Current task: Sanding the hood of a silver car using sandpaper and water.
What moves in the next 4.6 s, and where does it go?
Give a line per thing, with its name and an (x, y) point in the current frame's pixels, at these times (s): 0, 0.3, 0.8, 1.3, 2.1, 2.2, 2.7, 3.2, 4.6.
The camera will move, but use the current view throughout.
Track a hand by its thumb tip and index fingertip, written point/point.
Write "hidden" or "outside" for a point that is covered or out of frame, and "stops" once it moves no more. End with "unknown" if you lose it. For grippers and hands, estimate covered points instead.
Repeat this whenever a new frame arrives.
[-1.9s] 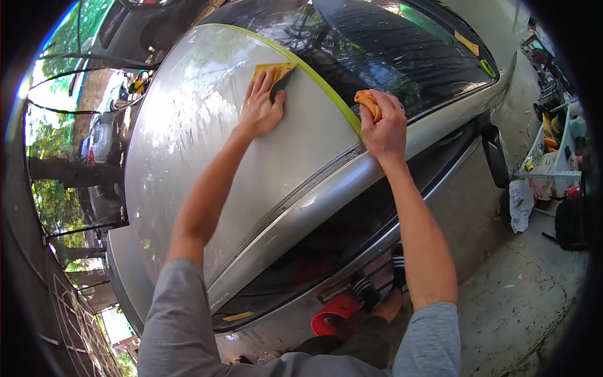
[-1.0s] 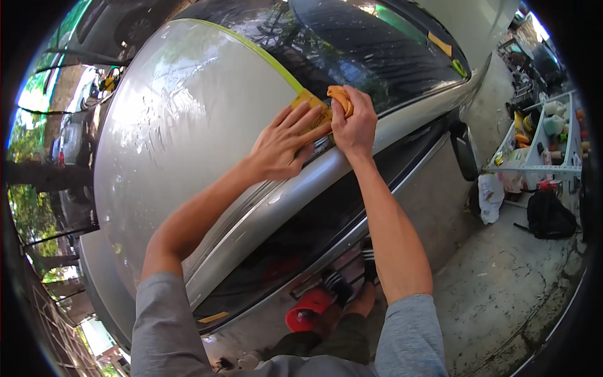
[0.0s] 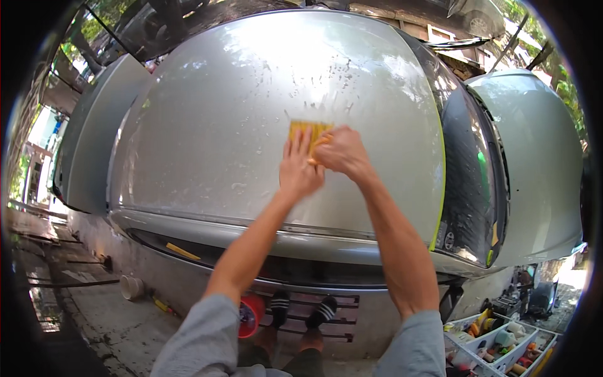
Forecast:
yellow-backed sandpaper sheet: (308, 135) (298, 111) (296, 146) (328, 124) (347, 141) (378, 99) (398, 91) (419, 165) (314, 163)
crumpled orange cloth: (319, 149) (391, 185) (440, 239) (436, 239) (431, 238) (429, 232) (424, 227) (431, 236) (442, 232)
left hand: (317, 167)/(320, 144) (293, 142)/(298, 120) (295, 149)/(306, 126) (320, 135)/(335, 117) (337, 155)/(356, 142) (362, 113)/(375, 101) (393, 112)/(401, 96) (409, 172)/(423, 161) (310, 186)/(322, 162)
right hand: (321, 155)/(322, 157) (388, 197)/(392, 178) (436, 242)/(446, 230) (430, 242)/(442, 230) (427, 244)/(441, 231) (425, 238)/(439, 224) (421, 239)/(436, 226) (423, 242)/(439, 231) (436, 234)/(447, 226)

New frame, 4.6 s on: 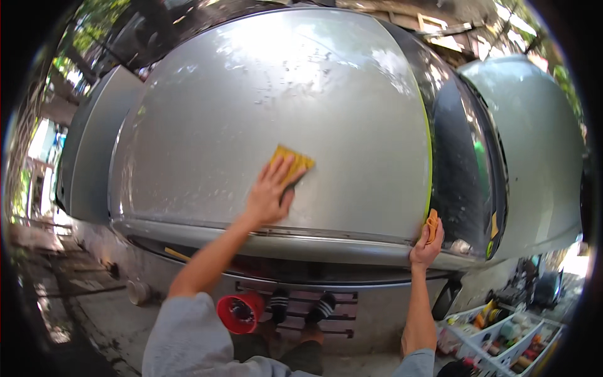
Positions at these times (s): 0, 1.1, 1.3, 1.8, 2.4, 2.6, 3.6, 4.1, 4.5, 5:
yellow-backed sandpaper sheet: (292, 163) (295, 179) (275, 95) (304, 55) (298, 83) (315, 57) (337, 65) (357, 67) (343, 74) (336, 81)
crumpled orange cloth: (432, 224) (287, 128) (300, 86) (217, 94) (207, 102) (213, 97) (206, 100) (208, 99) (210, 97) (213, 96)
left hand: (290, 186)/(300, 161) (283, 137)/(281, 120) (294, 93)/(299, 79) (225, 98)/(201, 86) (219, 107)/(192, 96) (224, 104)/(200, 90) (214, 107)/(193, 94) unknown
right hand: (425, 227)/(437, 218) (292, 200)/(288, 170) (282, 124)/(279, 105) (298, 75)/(302, 62) (303, 97)/(301, 82) (317, 71)/(318, 60) (333, 68)/(336, 57) (351, 75)/(364, 69) (333, 81)/(349, 67) (327, 95)/(342, 77)

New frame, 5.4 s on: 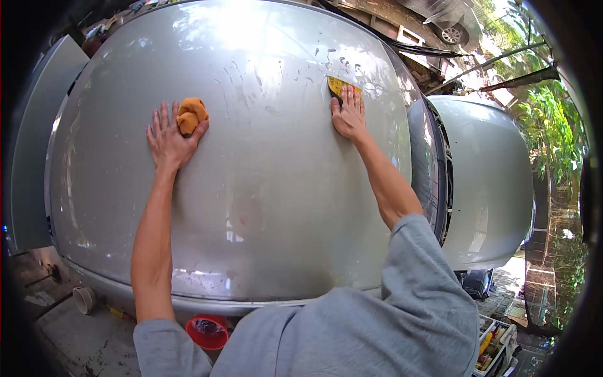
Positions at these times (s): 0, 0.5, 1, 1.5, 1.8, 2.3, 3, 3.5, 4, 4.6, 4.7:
yellow-backed sandpaper sheet: (342, 90) (296, 131) (297, 152) (297, 127) (297, 108) (310, 107) (326, 106) (344, 145) (335, 115) (351, 91) (315, 130)
crumpled orange cloth: (214, 108) (253, 106) (216, 86) (215, 87) (215, 88) (212, 89) (216, 91) hidden hidden (215, 85) (214, 83)
right hand: (331, 103)/(345, 89) (286, 150)/(299, 124) (291, 171)/(298, 141) (299, 134)/(305, 107) (298, 126)/(304, 101) unknown

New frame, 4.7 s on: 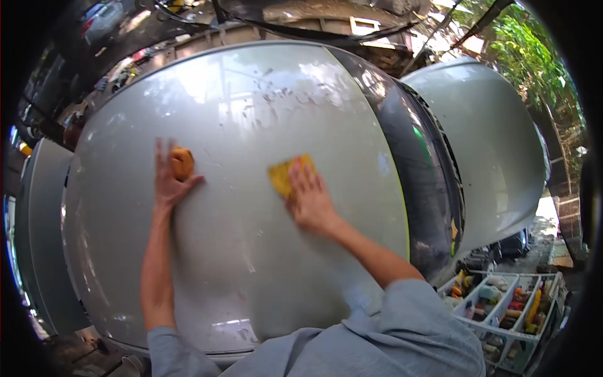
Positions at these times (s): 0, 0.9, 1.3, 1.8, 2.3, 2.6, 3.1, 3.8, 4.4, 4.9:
yellow-backed sandpaper sheet: (290, 174) (244, 143) (254, 137) (269, 128) (283, 121) (303, 101) (312, 121) (337, 94) (327, 153) (333, 141)
crumpled orange cloth: (181, 163) (180, 169) (183, 170) (187, 171) (175, 174) (179, 173) (170, 177) (173, 174) (163, 180) (162, 179)
left hand: (199, 171)/(171, 143) (195, 178)/(161, 159) unknown
right hand: (288, 184)/(293, 157) (254, 167)/(251, 143) (266, 159)/(259, 137) unknown

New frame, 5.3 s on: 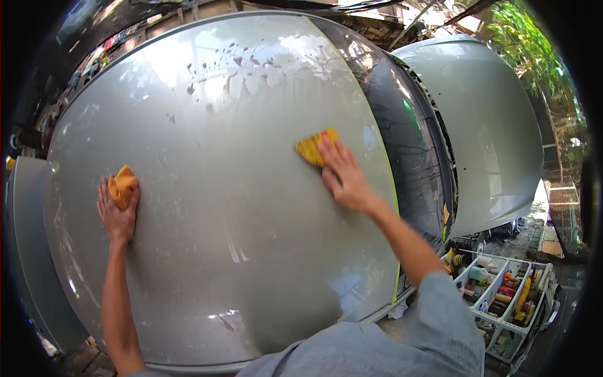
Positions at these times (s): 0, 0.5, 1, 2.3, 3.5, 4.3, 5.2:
yellow-backed sandpaper sheet: (316, 147) (342, 88) (345, 82) (275, 65) (300, 63) (316, 74) (232, 114)
crumpled orange cloth: (122, 187) (126, 183) (125, 187) (137, 177) (130, 179) (127, 181) (121, 189)
left hand: (136, 191)/(109, 174) (136, 189)/(112, 170) (134, 189)/(113, 172) (149, 184)/(120, 168) (141, 187)/(113, 170) (138, 189)/(113, 172) (137, 192)/(110, 176)
right hand: (325, 160)/(326, 130) (342, 115)/(345, 94) (346, 103)/(350, 85) (276, 89)/(281, 67) (270, 71)/(295, 62) (289, 81)/(318, 75) (242, 127)/(249, 104)

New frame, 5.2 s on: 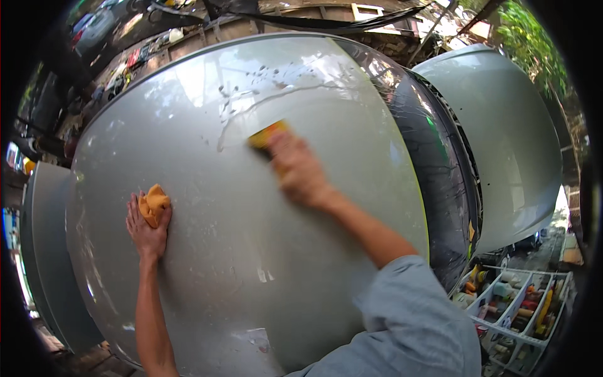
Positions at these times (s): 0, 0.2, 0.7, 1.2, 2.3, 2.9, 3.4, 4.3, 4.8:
yellow-backed sandpaper sheet: (269, 137) (274, 105) (268, 136) (253, 127) (264, 158) (298, 129) (321, 115) (346, 105) (348, 130)
crumpled orange cloth: (154, 205) (169, 194) hidden hidden (222, 151) (225, 151) (224, 148) (214, 153) (208, 156)
left hand: (171, 209)/(143, 191) (182, 200)/(152, 182) unknown
right hand: (279, 150)/(285, 127) (287, 127)/(284, 110) (291, 148)/(272, 124) (273, 149)/(263, 123) (267, 166)/(267, 135) (299, 151)/(307, 122) (317, 134)/(326, 110) (339, 124)/(348, 104) (347, 145)/(354, 121)

